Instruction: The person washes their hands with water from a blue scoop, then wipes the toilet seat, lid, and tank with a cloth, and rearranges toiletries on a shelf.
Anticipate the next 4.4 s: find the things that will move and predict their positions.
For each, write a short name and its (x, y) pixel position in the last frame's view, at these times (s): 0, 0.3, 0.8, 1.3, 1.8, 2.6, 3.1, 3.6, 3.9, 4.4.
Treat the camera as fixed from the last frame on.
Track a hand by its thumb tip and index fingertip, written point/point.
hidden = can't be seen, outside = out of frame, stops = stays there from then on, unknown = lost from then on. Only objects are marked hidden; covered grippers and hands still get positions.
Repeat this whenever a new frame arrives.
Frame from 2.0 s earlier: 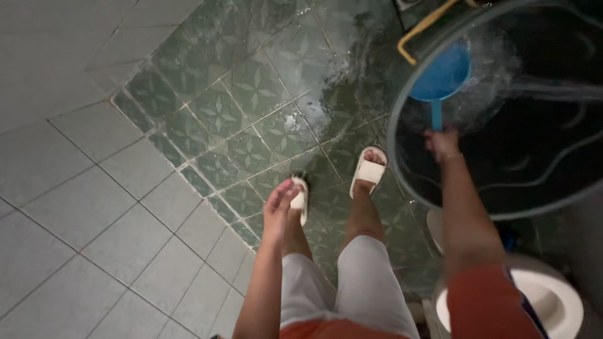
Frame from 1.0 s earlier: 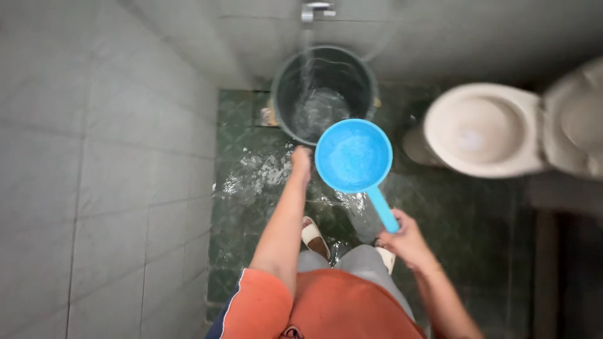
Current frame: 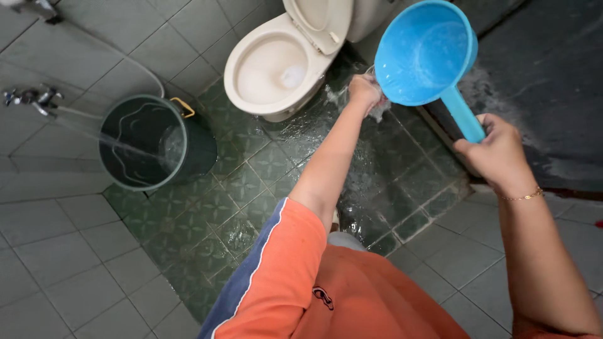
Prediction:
blue plastic water scoop: (429, 58) (445, 59) (365, 52) (217, 68) (144, 92) (53, 175) (146, 125) (157, 124) (139, 128) (165, 83)
left hand: (386, 86)/(385, 87) (393, 86)/(394, 90) (339, 83)/(340, 84) (238, 93)/(240, 89) (194, 106)/(194, 103) (131, 170)/(137, 168) (132, 204)/(129, 204) (156, 209)/(157, 209) (165, 208)/(166, 208) (161, 204)/(160, 202)
right hand: (460, 143)/(466, 132) (475, 146)/(483, 136) (413, 128)/(423, 112) (281, 120)/(288, 108) (207, 139)/(208, 128) (124, 185)/(117, 177) (167, 136)/(174, 129) (173, 132)/(173, 129) (167, 139)/(167, 134) (189, 123)/(190, 117)

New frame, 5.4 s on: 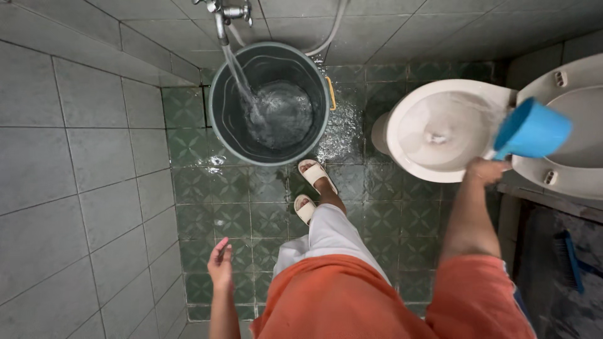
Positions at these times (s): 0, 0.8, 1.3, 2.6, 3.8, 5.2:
blue plastic water scoop: (532, 131) (259, 120) (227, 112) (455, 75) (303, 88) (318, 125)
left hand: (229, 246)/(225, 238) (223, 231)/(219, 225) (218, 243)/(216, 239) (461, 112)/(459, 92) (237, 194)/(233, 186) unknown
right hand: (488, 157)/(506, 162) (274, 130)/(281, 132) (244, 132)/(247, 130) (439, 112)/(449, 108) (320, 140)/(325, 137) (327, 193)/(328, 177)

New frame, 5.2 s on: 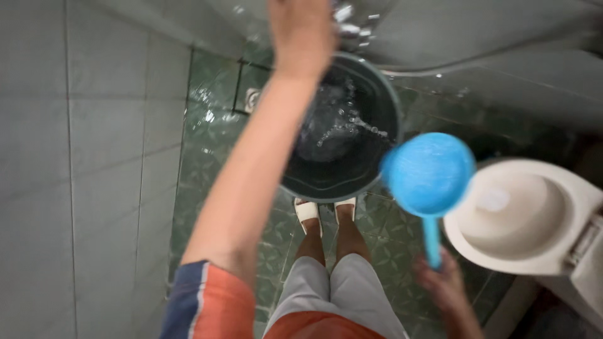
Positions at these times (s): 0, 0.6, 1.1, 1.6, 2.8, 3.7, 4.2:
blue plastic water scoop: (429, 177) outside (540, 145) (417, 150) (350, 156) (287, 101) (354, 155)
large green bucket with yellow handles: (334, 129) (334, 129) (334, 129) (334, 129) (334, 129) (334, 129) (311, 135)
right hand: (420, 269)/(425, 247) (574, 233)/(579, 236) (509, 215)/(518, 212) (429, 221)/(435, 212) (373, 208)/(372, 202) (296, 133)/(298, 126) (350, 226)/(354, 216)

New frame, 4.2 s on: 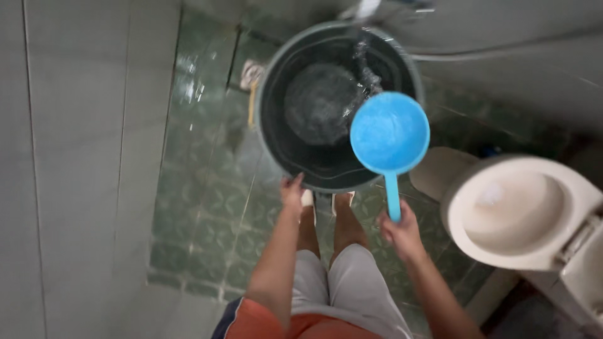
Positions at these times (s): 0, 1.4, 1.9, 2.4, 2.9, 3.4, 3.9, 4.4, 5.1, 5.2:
blue plastic water scoop: (390, 137) (562, 294) (496, 294) (574, 334) (569, 317) (580, 316) outside outside outside outside
large green bucket with yellow handles: (334, 108) (414, 187) (466, 271) (520, 330) (519, 337) (501, 327) outside outside outside (489, 319)
left hand: (302, 173)/(294, 172) (360, 206)/(358, 205) (412, 277)/(402, 288) outside outside outside outside outside outside/(542, 337) (495, 315)/(476, 306)
right hand: (381, 219)/(386, 207) (455, 313)/(459, 310) (411, 332)/(433, 311) outside outside/(478, 335) outside/(480, 329) outside outside outside outside

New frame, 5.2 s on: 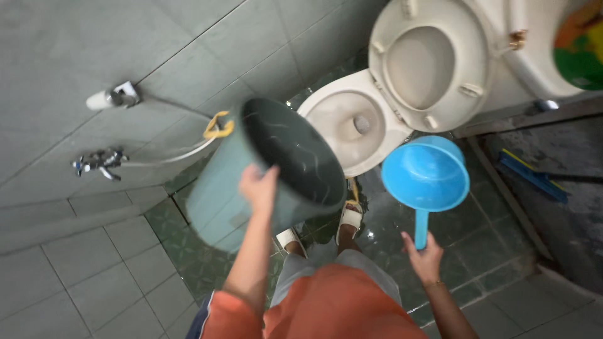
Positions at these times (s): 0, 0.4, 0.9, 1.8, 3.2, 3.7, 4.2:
blue plastic water scoop: (426, 177) (258, 179) (213, 134) stops
large green bucket with yellow handles: (264, 175) (247, 178) (222, 165) (192, 154) stops
left hand: (273, 170)/(258, 176) (222, 227)/(212, 220) (221, 212)/(213, 212) (235, 208)/(231, 198) (542, 238)/(534, 213) outside (346, 220)/(343, 204)
right hand: (403, 235)/(409, 234) (277, 205)/(280, 196) (239, 203)/(236, 193) (314, 215)/(314, 207) unknown

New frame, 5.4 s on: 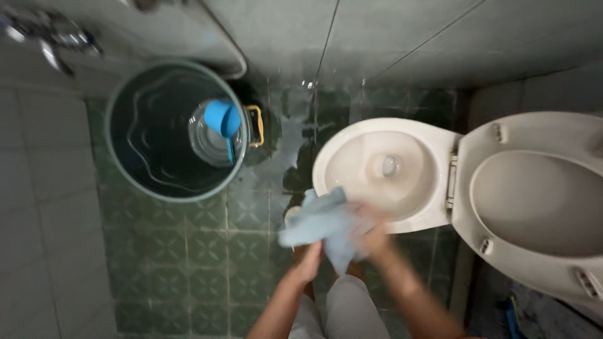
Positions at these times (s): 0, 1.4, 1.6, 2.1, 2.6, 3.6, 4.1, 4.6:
light blue cloth: (325, 226) (414, 227) (398, 251) (327, 154) (422, 119) (315, 121) (315, 160) (312, 165)
left hand: (317, 234)/(319, 213) (270, 233)/(295, 215) (316, 227)/(322, 216) (302, 187)/(299, 173) (291, 199)/(294, 189) (215, 183)/(206, 172) unknown
right hand: (340, 243)/(339, 221) (406, 228)/(411, 227) (403, 236)/(410, 229) (335, 162)/(332, 143) (410, 134)/(419, 114) (322, 131)/(320, 113) (312, 180)/(309, 160) (309, 186)/(307, 165)

